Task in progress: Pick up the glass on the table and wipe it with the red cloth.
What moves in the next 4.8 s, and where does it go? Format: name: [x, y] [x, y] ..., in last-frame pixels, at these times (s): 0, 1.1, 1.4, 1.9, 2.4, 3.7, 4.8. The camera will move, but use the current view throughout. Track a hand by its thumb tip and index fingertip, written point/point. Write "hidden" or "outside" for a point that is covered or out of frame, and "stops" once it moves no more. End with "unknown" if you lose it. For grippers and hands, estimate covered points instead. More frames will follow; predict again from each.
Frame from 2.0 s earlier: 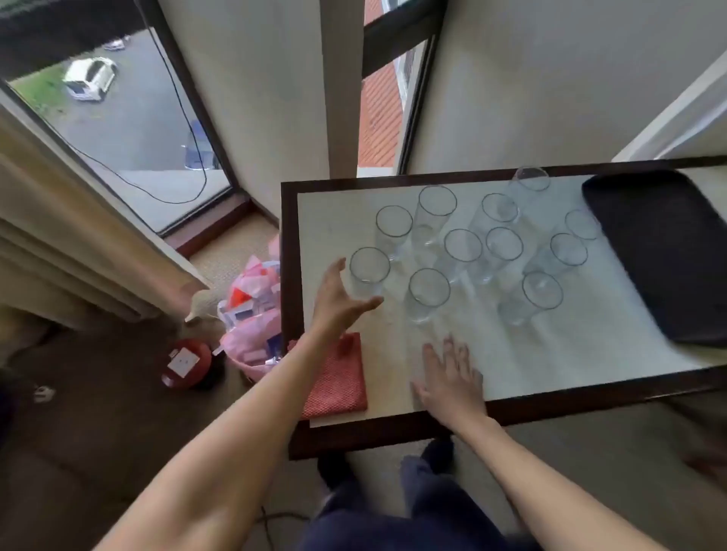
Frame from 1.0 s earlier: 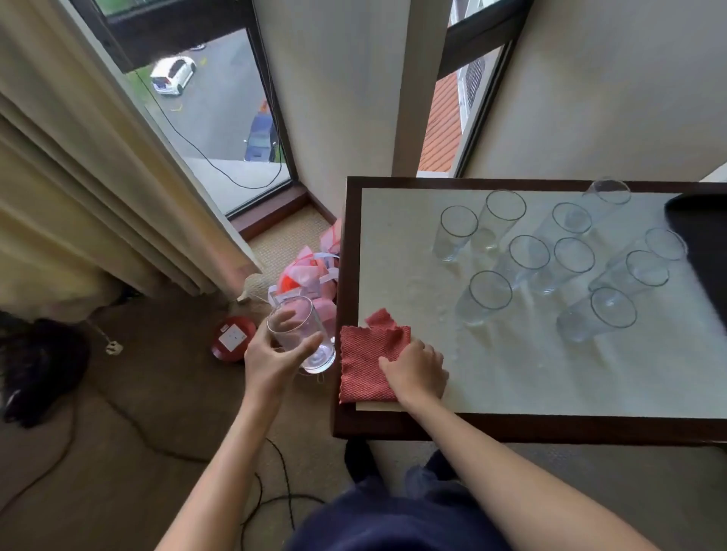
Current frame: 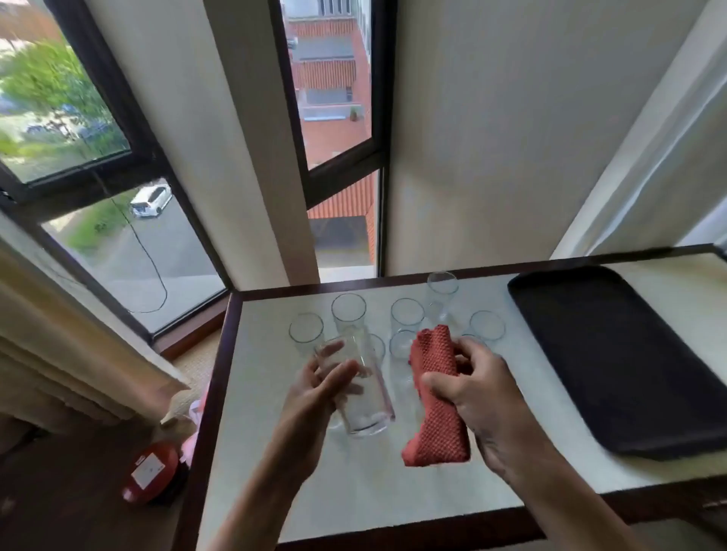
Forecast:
clear drinking glass: [357, 384] [417, 334] [436, 357] [416, 363] [409, 352] [395, 360] [405, 356]
red cloth: [435, 398] [451, 317] [456, 296] [427, 301] [418, 296] [410, 316] [428, 335]
left hand: [356, 368]/[349, 344] [400, 299]/[416, 281] [411, 304]/[442, 295] [395, 323]/[405, 298] [396, 305]/[407, 305] [388, 317]/[419, 303] [414, 318]/[416, 308]
right hand: [419, 374]/[425, 348] [447, 325]/[434, 271] [463, 288]/[447, 242] [426, 298]/[422, 249] [427, 288]/[416, 241] [408, 352]/[413, 288] [432, 320]/[436, 267]

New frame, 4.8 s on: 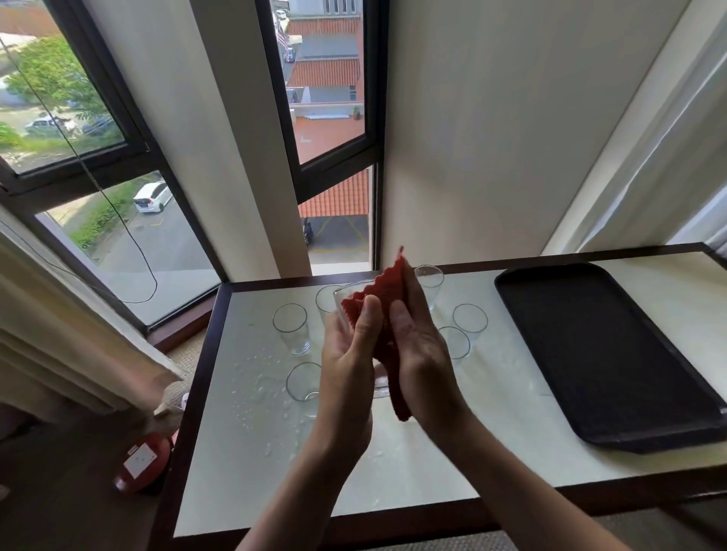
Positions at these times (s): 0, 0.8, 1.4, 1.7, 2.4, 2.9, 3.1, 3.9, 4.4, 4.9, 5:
clear drinking glass: [368, 341] [376, 356] [367, 357] [377, 357] [360, 357] [363, 378] [374, 382] [364, 371] [380, 374] [386, 374] [388, 378]
red cloth: [384, 318] [395, 329] [388, 352] [397, 326] [380, 343] [387, 352] [391, 328] [387, 346] [397, 327] [401, 322] [402, 322]
left hand: [374, 302]/[383, 295] [360, 314]/[386, 309] [353, 311]/[382, 311] [376, 320]/[386, 309] [354, 315]/[357, 309] [372, 331]/[393, 318] [369, 332]/[399, 331] [342, 327]/[370, 318] [354, 319]/[376, 321] [371, 316]/[398, 321] [391, 318]/[404, 324]
right hand: [391, 304]/[400, 253] [400, 295]/[384, 274] [386, 361]/[407, 298] [404, 301]/[389, 273] [370, 353]/[397, 292] [388, 351]/[396, 296] [397, 307]/[384, 282] [386, 335]/[399, 286] [403, 318]/[390, 281] [411, 305]/[391, 294] [409, 316]/[391, 294]

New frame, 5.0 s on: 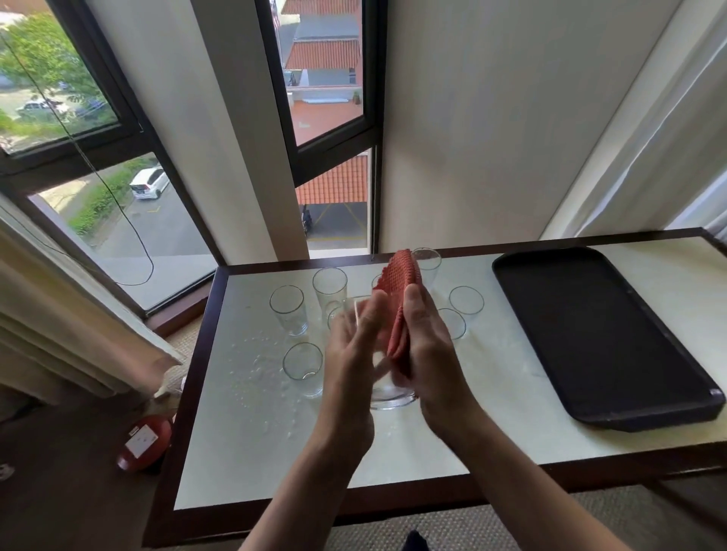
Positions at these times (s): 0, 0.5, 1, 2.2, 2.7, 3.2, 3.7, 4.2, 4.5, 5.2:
clear drinking glass: [382, 352] [369, 353] [358, 348] [380, 341] [392, 345] [384, 365] [364, 383] [364, 405] [352, 411] [357, 387]
red cloth: [396, 298] [390, 314] [378, 337] [411, 345] [415, 391] [403, 348] [377, 362] [378, 375] [369, 383] [376, 352]
left hand: [385, 293]/[399, 300] [384, 300]/[396, 305] [359, 292]/[383, 302] [404, 338]/[372, 306] [417, 352]/[378, 307] [416, 386]/[398, 335] [395, 388]/[387, 352] [407, 423]/[385, 362] [391, 425]/[374, 389] [366, 346]/[377, 353]
right hand: [403, 290]/[386, 271] [381, 321]/[394, 269] [373, 340]/[396, 285] [419, 310]/[387, 310] [421, 345]/[394, 337] [404, 351]/[382, 325] [372, 361]/[366, 313] [372, 339]/[354, 360] [372, 363]/[349, 360] [372, 360]/[368, 326]

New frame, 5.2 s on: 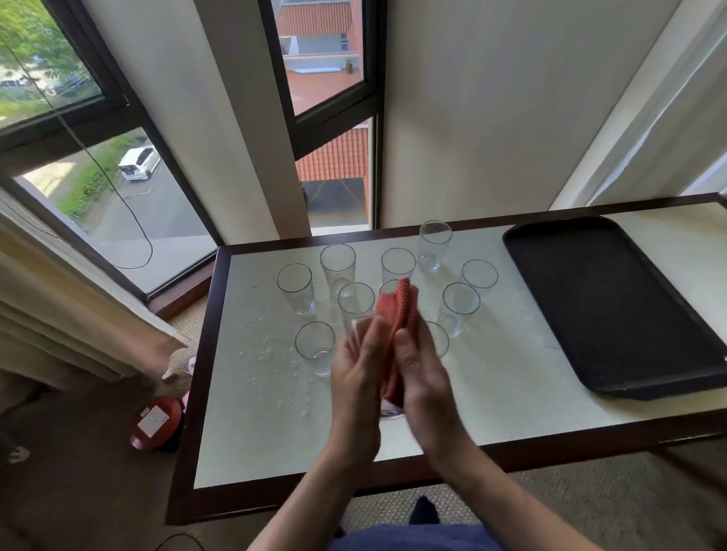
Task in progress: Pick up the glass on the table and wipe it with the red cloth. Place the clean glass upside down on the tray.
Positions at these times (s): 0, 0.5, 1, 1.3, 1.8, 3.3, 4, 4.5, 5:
clear drinking glass: [382, 366] [346, 392] [317, 415] [401, 400] [594, 334] [535, 232] stops
clear drinking glass: [317, 348] [317, 348] [317, 348] [317, 348] [317, 348] [317, 348] [317, 348] [315, 347] [390, 305]
red cloth: [396, 329] [400, 394] [404, 406] [404, 417] [404, 417] [404, 417] [404, 417] [396, 398] [476, 306]
left hand: [389, 324]/[397, 330] [358, 378]/[341, 347] [330, 398]/[315, 370] [410, 385]/[395, 359] [597, 328]/[563, 323] [521, 364]/[512, 354] [324, 386]/[276, 364] [337, 353]/[305, 337] [404, 290]/[366, 269]
right hand: [396, 338]/[388, 302] [405, 366]/[397, 384] [383, 429]/[392, 389] [434, 401]/[427, 402] [624, 328]/[594, 325] [545, 324]/[546, 300] [387, 461]/[387, 393] [395, 420]/[383, 395] [484, 291]/[464, 293]

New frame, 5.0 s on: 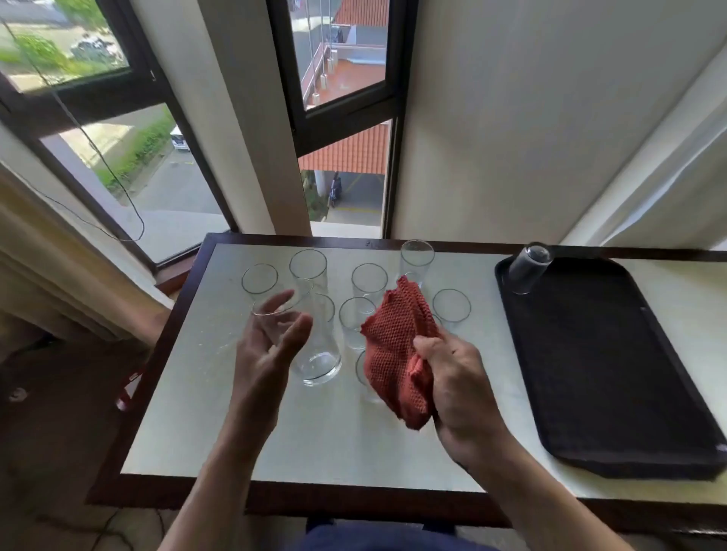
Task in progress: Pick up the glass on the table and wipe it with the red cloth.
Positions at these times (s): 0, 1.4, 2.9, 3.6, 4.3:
clear drinking glass: [300, 337] [438, 325] [438, 340] [414, 321] [431, 329]
red cloth: [401, 352] [472, 317] [458, 286] [440, 325] [461, 292]
left hand: [308, 327]/[296, 291] [458, 271]/[437, 273] [444, 275]/[448, 285] [409, 270]/[415, 276] [428, 282]/[438, 282]
right hand: [416, 337]/[389, 337] [464, 326]/[491, 260] [469, 280]/[449, 247] [436, 334]/[455, 264] [456, 295]/[462, 241]

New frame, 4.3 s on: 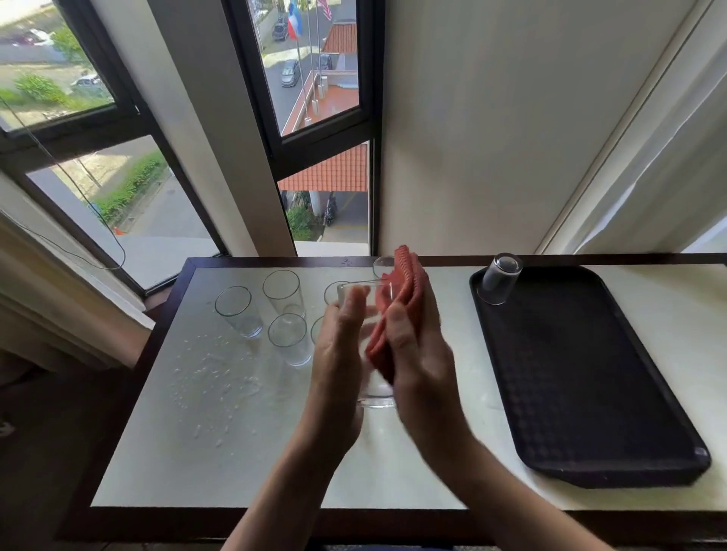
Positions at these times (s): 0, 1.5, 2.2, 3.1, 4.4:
clear drinking glass: [371, 344] [379, 356] [389, 365] [399, 367] [379, 355]
red cloth: [398, 307] [398, 315] [401, 307] [417, 340] [410, 400]
left hand: [363, 299]/[383, 298] [382, 307]/[391, 303] [385, 311]/[397, 305] [419, 324]/[415, 319] [409, 369]/[373, 315]
right hand: [390, 310]/[399, 258] [404, 318]/[402, 268] [404, 313]/[402, 275] [421, 322]/[405, 308] [414, 344]/[380, 341]

